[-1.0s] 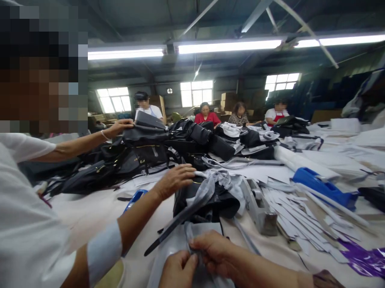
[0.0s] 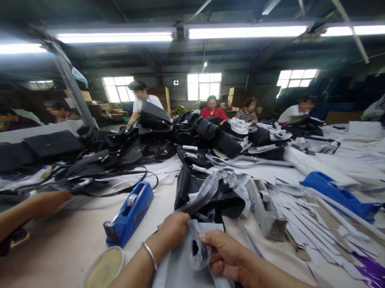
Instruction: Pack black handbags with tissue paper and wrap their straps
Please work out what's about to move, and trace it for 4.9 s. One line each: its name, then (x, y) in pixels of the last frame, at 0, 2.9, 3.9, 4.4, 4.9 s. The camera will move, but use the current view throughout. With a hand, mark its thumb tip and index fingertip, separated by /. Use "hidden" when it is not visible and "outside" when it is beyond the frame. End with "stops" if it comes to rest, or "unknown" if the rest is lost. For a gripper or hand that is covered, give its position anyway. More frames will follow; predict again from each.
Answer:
black handbag with tissue-covered flap: (191, 266) (198, 276) (193, 273) (195, 273) (192, 270)
left hand: (185, 225)/(189, 229) (183, 255)/(194, 253) (194, 240)/(187, 262) (192, 255)/(189, 266) (195, 264)/(193, 277)
right hand: (199, 238)/(206, 245) (210, 258)/(195, 242) (192, 268)/(201, 270) (194, 232)/(199, 245) (190, 244)/(200, 247)

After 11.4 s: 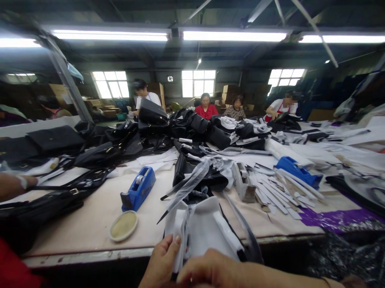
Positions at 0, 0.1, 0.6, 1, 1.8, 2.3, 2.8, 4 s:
black handbag with tissue-covered flap: (203, 238) (202, 231) (202, 229) (198, 243) (203, 245) (202, 247) (195, 234) (195, 249)
white paper strip: hidden (196, 256) (200, 262) (210, 252) hidden hidden (181, 229) (180, 240)
left hand: (182, 235)/(185, 241) (182, 235)/(186, 240) (182, 235)/(186, 242) (182, 234)/(187, 241) (182, 233)/(186, 240) (181, 234)/(181, 232) (181, 241)/(173, 226) (181, 246)/(184, 246)
right hand: outside (190, 256)/(184, 261) (199, 270)/(186, 244) (198, 244)/(197, 247) (197, 276)/outside (200, 250)/(198, 255) (176, 243)/(175, 245) (187, 246)/(188, 255)

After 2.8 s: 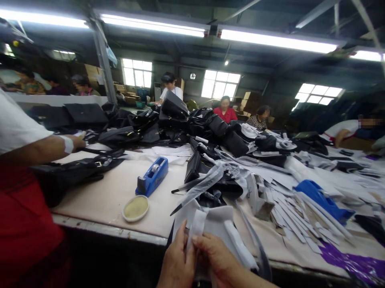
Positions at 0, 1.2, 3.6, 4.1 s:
black handbag with tissue-covered flap: (211, 236) (209, 251) (211, 263) (207, 269)
white paper strip: (197, 227) (194, 238) hidden hidden
left hand: (196, 240)/(186, 221) (197, 244)/(198, 245) (196, 245)/(195, 249) (192, 242)/(195, 255)
right hand: (193, 240)/(189, 242) (200, 246)/(201, 256) (189, 237)/(190, 237) (194, 249)/(193, 251)

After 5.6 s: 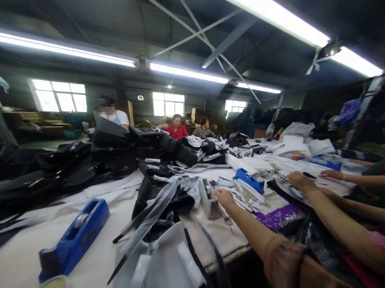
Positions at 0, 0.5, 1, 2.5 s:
right hand: (210, 189)/(211, 188) (215, 197)/(216, 201) (213, 217)/(216, 222) outside

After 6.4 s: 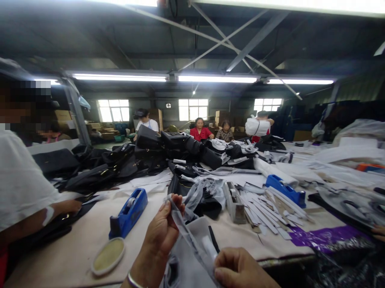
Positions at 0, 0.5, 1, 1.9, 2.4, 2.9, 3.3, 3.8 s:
long black strap in tissue sleeve: (191, 238) (199, 229) (176, 209) (161, 200) (141, 186) (143, 191) (157, 181) (162, 188)
left hand: (172, 203)/(173, 196) (180, 205)/(185, 203) (181, 221)/(180, 228) (153, 202)/(147, 208) unknown
right hand: (214, 279)/(216, 279) (213, 268)/(217, 269) (204, 260)/(201, 254) (191, 210)/(194, 208) (190, 215)/(192, 211) (191, 217)/(195, 216) (193, 214)/(189, 207) (187, 178)/(181, 179)

